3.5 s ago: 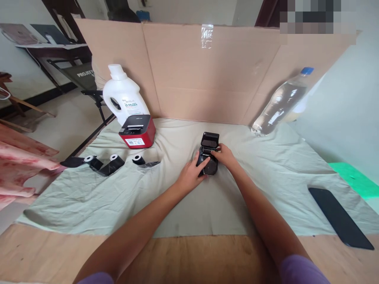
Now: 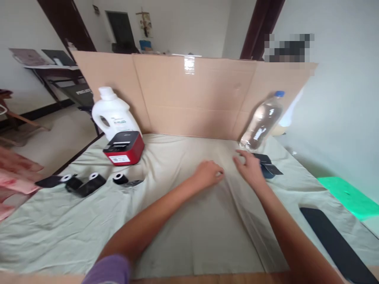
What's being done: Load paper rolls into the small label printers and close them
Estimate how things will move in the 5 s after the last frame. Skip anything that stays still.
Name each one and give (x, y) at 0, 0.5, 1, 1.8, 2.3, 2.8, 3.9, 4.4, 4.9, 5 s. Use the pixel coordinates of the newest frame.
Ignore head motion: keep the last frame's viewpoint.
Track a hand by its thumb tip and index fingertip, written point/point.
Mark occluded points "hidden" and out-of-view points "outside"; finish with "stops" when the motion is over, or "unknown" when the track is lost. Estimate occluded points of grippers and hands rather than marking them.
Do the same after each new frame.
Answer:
red and black label printer: (124, 148) (139, 146) (156, 144) (190, 172) (190, 173) (190, 174) (189, 171) (192, 164) (191, 168) (191, 168)
thin black paper roll: hidden hidden hidden hidden hidden hidden (192, 160) (115, 162) (111, 170) (110, 171)

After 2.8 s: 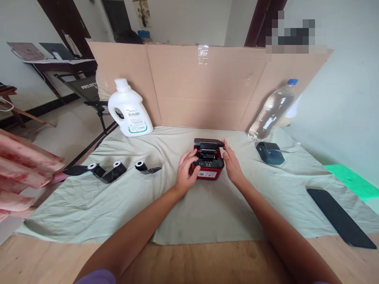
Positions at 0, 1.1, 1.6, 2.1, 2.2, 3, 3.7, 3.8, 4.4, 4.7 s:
red and black label printer: (208, 159) (207, 157) (208, 152) (206, 155) stops
black paper roll: (119, 167) (119, 167) (119, 167) (119, 167) (120, 168) (161, 142) (200, 156) (199, 155) (208, 151) (208, 151)
thin black paper roll: hidden (207, 149) (145, 148) (138, 156) (137, 158) (129, 167) stops
left hand: (199, 166)/(200, 161) (203, 174)/(205, 170) (208, 180)/(208, 174) stops
right hand: (224, 152)/(223, 140) (207, 154)/(204, 154) (144, 151)/(140, 147) (125, 170)/(122, 167) (113, 166)/(117, 164) (165, 150)/(161, 138) (208, 152)/(203, 148) (205, 153)/(202, 149) (210, 149)/(204, 148) (209, 150)/(203, 150)

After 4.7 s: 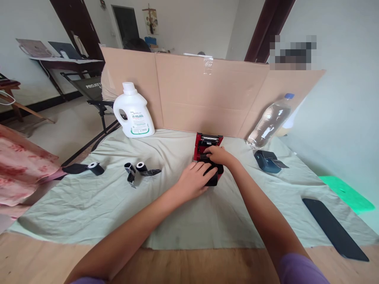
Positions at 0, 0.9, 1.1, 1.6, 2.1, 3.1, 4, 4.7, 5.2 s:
dark blue label printer: (268, 162) (268, 162) (268, 162) (268, 162) (268, 162) (268, 162) (268, 162) (248, 161) (205, 167)
red and black label printer: (208, 160) (208, 161) (208, 163) (208, 163) (208, 163) (144, 136) (141, 140) stops
left hand: (207, 185)/(217, 169) (207, 174)/(212, 171) (206, 173)/(212, 171) (199, 174)/(206, 158) (200, 174)/(203, 158) (140, 148)/(137, 135) (159, 170)/(167, 166) unknown
right hand: (209, 155)/(203, 155) (224, 143)/(220, 145) (220, 157)/(220, 152) (220, 160)/(220, 148) (220, 161)/(219, 150) (146, 147)/(151, 128) (232, 168)/(232, 169) (241, 166)/(254, 163) (198, 173)/(211, 166)

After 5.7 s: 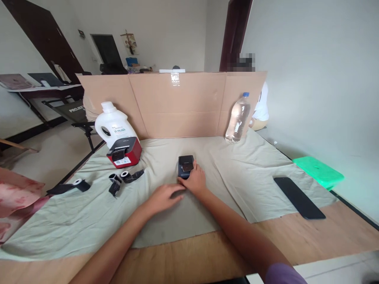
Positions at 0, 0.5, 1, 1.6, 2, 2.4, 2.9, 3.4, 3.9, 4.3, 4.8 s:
left hand: (182, 194)/(186, 186) (179, 167)/(180, 163) (178, 165)/(179, 164) (178, 165)/(179, 164) (178, 166)/(179, 165) (179, 165)/(179, 165) (178, 165)/(178, 165) (178, 165)/(177, 166) (177, 163)/(180, 163) (178, 162)/(180, 160) (178, 162)/(180, 160)
right hand: (179, 178)/(193, 160) (180, 178)/(193, 160) (181, 177)/(193, 160) (180, 178)/(192, 161) (180, 177)/(192, 161) (180, 177)/(192, 162) (181, 177)/(192, 161) (181, 178)/(192, 162) (191, 171)/(192, 161) (195, 153)/(190, 147) (188, 163)/(186, 162)

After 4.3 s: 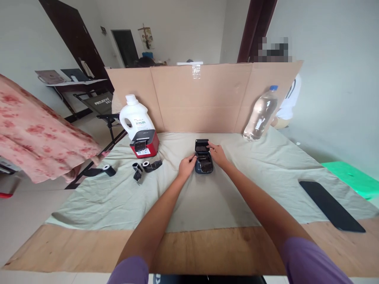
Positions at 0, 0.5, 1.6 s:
left hand: (196, 157)/(197, 155) (196, 157)/(197, 155) (194, 174)/(194, 165)
right hand: (212, 149)/(207, 143) (204, 159)/(203, 158) (107, 169)/(108, 163)

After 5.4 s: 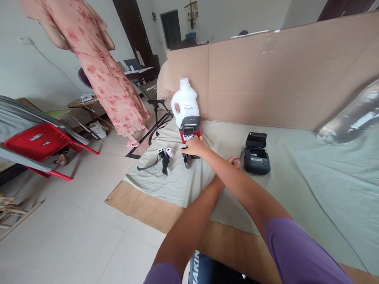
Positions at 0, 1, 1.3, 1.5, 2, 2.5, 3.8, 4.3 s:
black paper roll: hidden hidden hidden hidden (199, 149) (247, 153) (259, 150) (260, 151)
left hand: (238, 162)/(240, 159) (240, 163)/(241, 159) (240, 164)/(241, 160) (241, 165)/(242, 161) (244, 173)/(245, 165) (243, 163)/(235, 150) (257, 171)/(242, 161) (263, 176)/(247, 164)
right hand: (180, 151)/(188, 152) (187, 152)/(191, 151) (188, 151)/(189, 151) (189, 151)/(189, 155) (201, 152)/(195, 146) (253, 157)/(248, 145) (261, 155)/(258, 147) (262, 154)/(256, 146)

